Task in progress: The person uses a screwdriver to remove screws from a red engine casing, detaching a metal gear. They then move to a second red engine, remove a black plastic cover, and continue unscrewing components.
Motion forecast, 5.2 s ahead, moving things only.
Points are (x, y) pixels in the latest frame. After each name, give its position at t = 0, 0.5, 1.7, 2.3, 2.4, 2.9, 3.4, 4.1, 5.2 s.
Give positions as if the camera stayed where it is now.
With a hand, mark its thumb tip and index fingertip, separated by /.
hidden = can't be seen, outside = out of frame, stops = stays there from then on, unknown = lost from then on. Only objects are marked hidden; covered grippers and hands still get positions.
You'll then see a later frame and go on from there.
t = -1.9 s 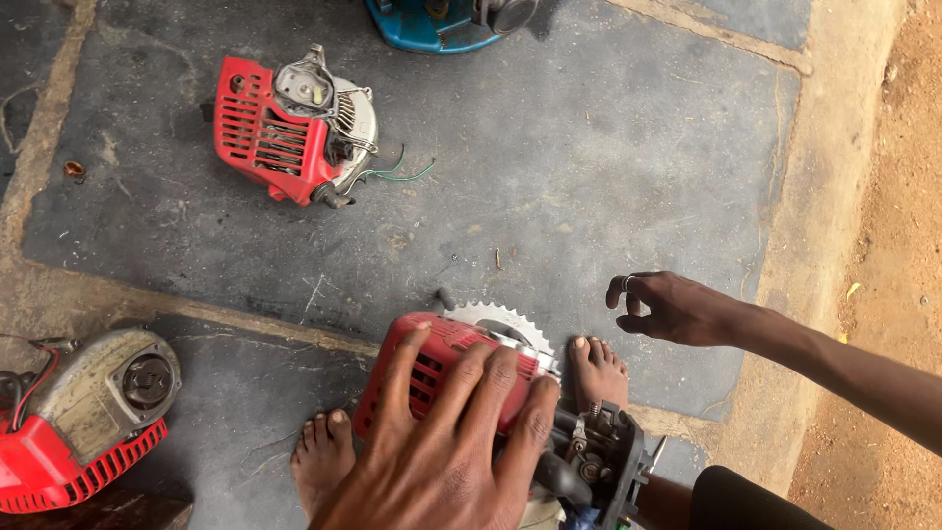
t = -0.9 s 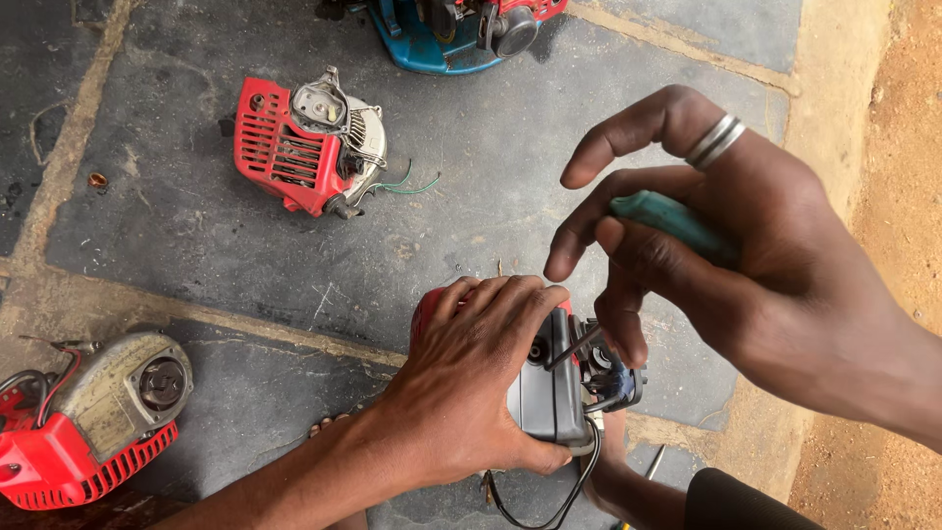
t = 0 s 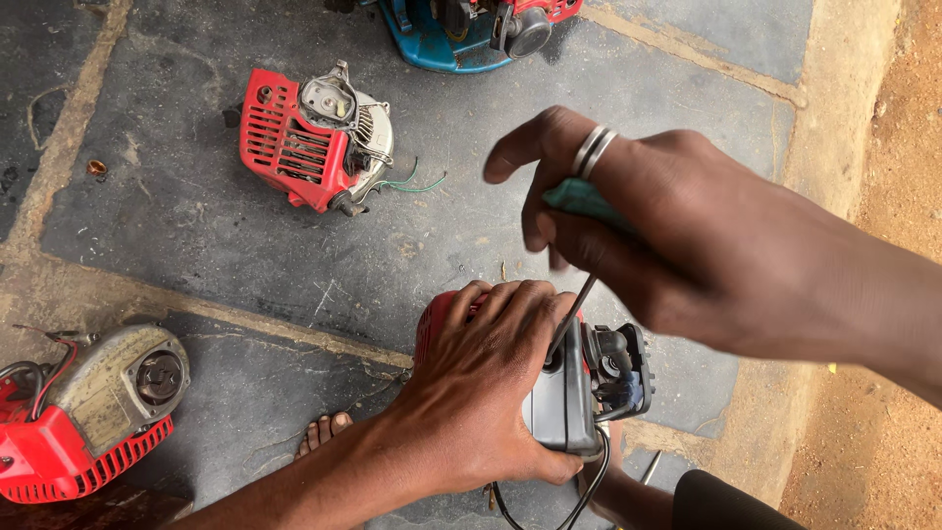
red engine with black cover and metal gear: (545, 383) (547, 385) (542, 384) (543, 385) (542, 386) (558, 395) (550, 434) (557, 450) (439, 352)
teal T-handle screwdriver: (601, 236) hidden (569, 274) (559, 288) (559, 293) hidden hidden hidden hidden
left hand: (576, 466)/(566, 295) (603, 460)/(536, 303) (600, 448)/(552, 296) (584, 453)/(554, 304) (584, 453)/(550, 306) (588, 460)/(553, 307) (590, 449)/(557, 289) (563, 442)/(554, 336) (543, 418)/(542, 357)
right hand: (536, 232)/(496, 169) (546, 211)/(556, 209) (563, 255)/(523, 227) (543, 269)/(491, 240) (538, 263)/(495, 247) (549, 275)/(481, 249) (500, 251)/(527, 263) (465, 277)/(544, 300) (473, 303)/(502, 312)

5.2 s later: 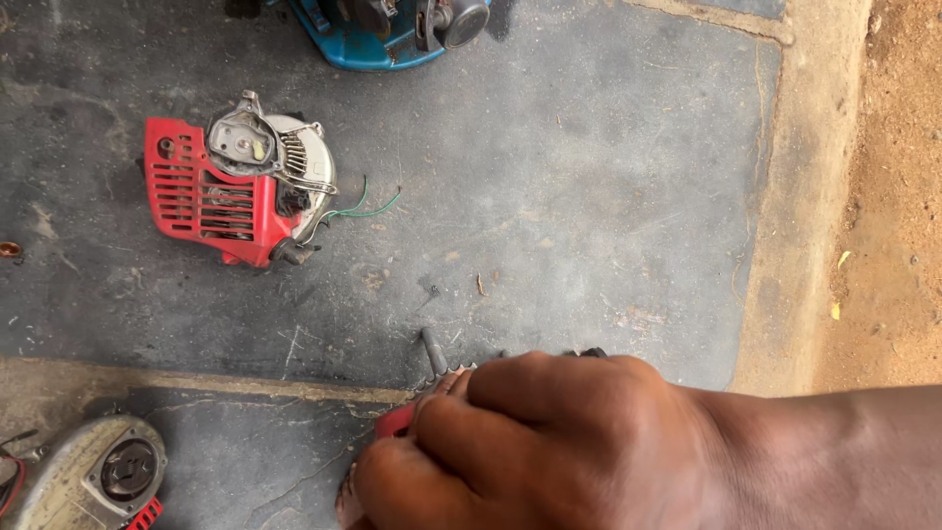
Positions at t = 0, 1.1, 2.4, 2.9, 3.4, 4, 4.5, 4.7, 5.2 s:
red engine with black cover and metal gear: (405, 417) hidden (514, 473) (525, 467) (506, 438) (494, 446) (484, 450) (485, 438) (483, 441)
teal T-handle screwdriver: hidden hidden hidden (457, 468) (441, 454) (495, 348) (462, 381) (451, 482) (458, 490)
left hand: (527, 470)/(517, 403) (544, 458)/(527, 385) (556, 524)/(502, 353) (564, 516)/(520, 362) (561, 503)/(549, 381) (524, 487)/(483, 335) (515, 482)/(477, 348) (517, 473)/(473, 339) (519, 479)/(481, 334)
right hand: (386, 476)/(424, 482) outside (532, 420)/(471, 341) (430, 458)/(479, 425) (381, 495)/(468, 465) (489, 355)/(584, 304) (546, 322)/(492, 325) (426, 528)/(432, 431) (396, 488)/(468, 469)

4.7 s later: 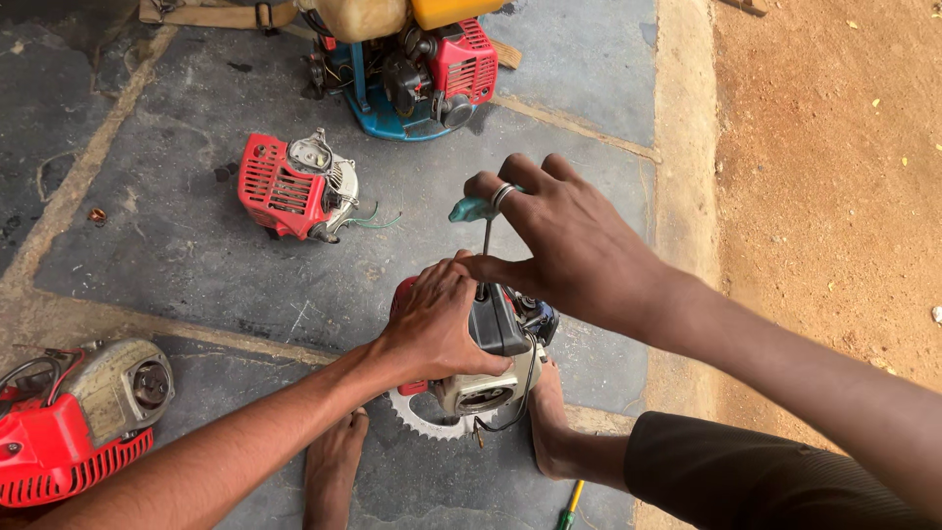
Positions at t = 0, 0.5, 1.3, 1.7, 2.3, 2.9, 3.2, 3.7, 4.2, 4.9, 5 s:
teal T-handle screwdriver: (486, 227) (489, 230) (501, 217) (480, 212) (495, 206) (466, 194) (486, 220) (502, 209) (495, 220) (485, 213) (488, 216)
right hand: (469, 261)/(479, 197) (458, 227)/(495, 217) (547, 196)/(464, 188) (433, 217)/(480, 212) (482, 172)/(505, 187) (456, 221)/(452, 175) (441, 212)/(465, 214) (563, 189)/(482, 165) (475, 227)/(494, 196) (524, 190)/(455, 175) (517, 196)/(463, 185)

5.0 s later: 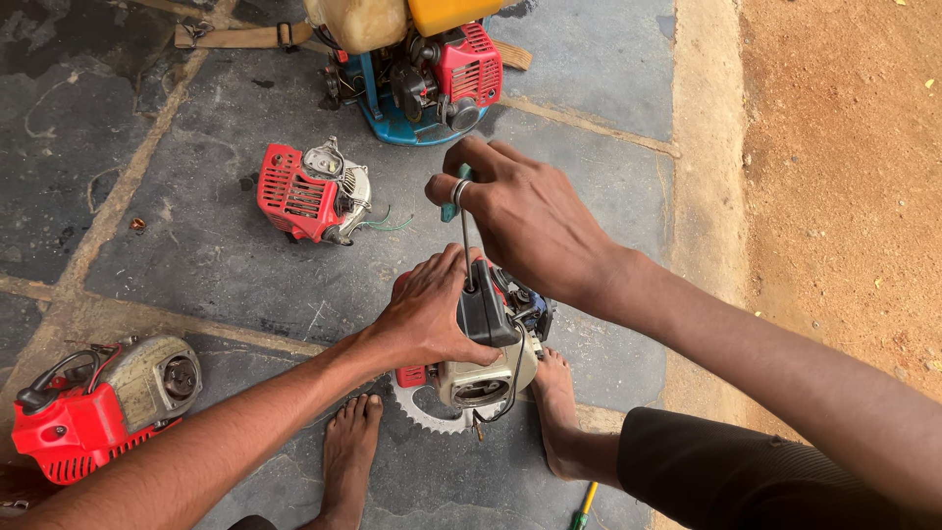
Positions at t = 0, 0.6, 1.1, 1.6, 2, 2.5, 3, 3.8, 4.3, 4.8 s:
teal T-handle screwdriver: (462, 215) (476, 216) (478, 213) (473, 206) (472, 213) (483, 211) (472, 208) (475, 212) (469, 214) (471, 205)
right hand: (489, 196)/(437, 187) (501, 196)/(445, 199) (474, 216)/(477, 206) (508, 203)/(446, 169) (494, 202)/(459, 191) (520, 197)/(458, 184) (483, 202)/(451, 180) (478, 207)/(478, 198) (481, 201)/(469, 216) (510, 196)/(451, 162)

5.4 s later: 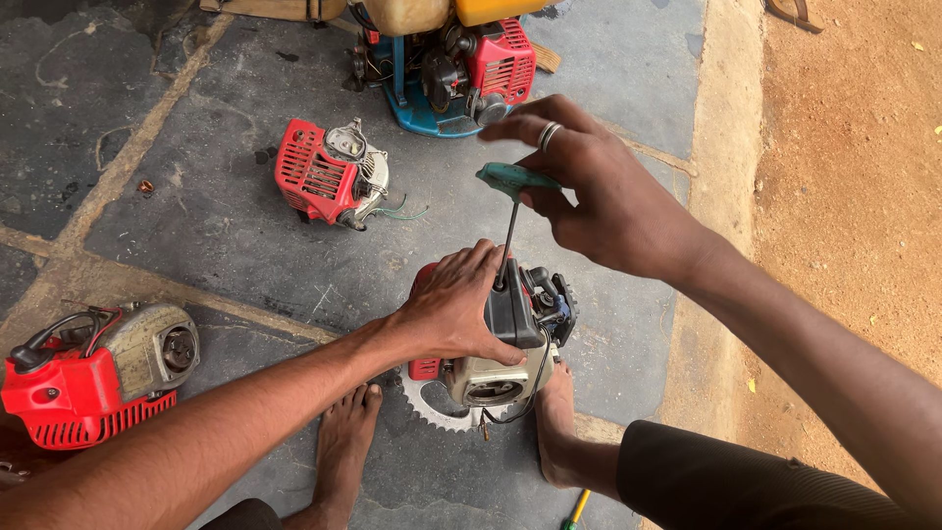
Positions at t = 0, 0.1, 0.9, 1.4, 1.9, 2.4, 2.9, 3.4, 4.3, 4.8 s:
teal T-handle screwdriver: (517, 202) (523, 204) (529, 204) (529, 200) (519, 229) (528, 191) (525, 200) (523, 199) (520, 194) (519, 188)
left hand: (514, 366)/(498, 253) (514, 372)/(497, 253) (520, 229)/(535, 219) (525, 231)/(530, 221) (527, 232)/(537, 224) (531, 231)/(533, 238) (525, 224)/(531, 227) (528, 230)/(523, 236) (530, 230)/(520, 235) (527, 227)/(527, 224)
right hand: (538, 202)/(494, 153) (535, 195)/(493, 164) (538, 157)/(535, 189) (537, 184)/(521, 160) (585, 196)/(517, 214) (532, 171)/(510, 143) (528, 176)/(513, 181) (547, 180)/(511, 161) (550, 180)/(514, 156) (496, 187)/(539, 162)

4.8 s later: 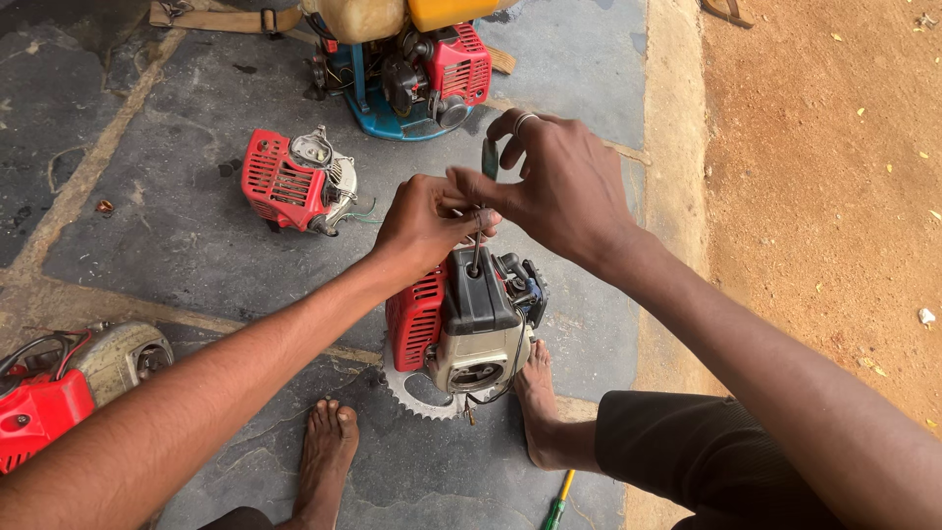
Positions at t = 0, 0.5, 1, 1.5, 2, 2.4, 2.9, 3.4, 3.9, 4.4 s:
left hand: (496, 219)/(495, 217) (499, 223)/(495, 221) (499, 219)/(496, 222) (494, 220)/(493, 218) (497, 213)/(493, 219) (495, 214)/(490, 220) (484, 212)/(485, 220) (488, 223)/(482, 225) (480, 217)/(477, 220) (485, 220)/(480, 231)
right hand: (464, 182)/(502, 157) (503, 149)/(473, 149) (512, 173)/(488, 143) (458, 176)/(502, 140) (492, 157)/(480, 136) (461, 162)/(489, 134) (487, 174)/(476, 121) (491, 154)/(473, 138) (462, 170)/(475, 139) (487, 163)/(476, 133)

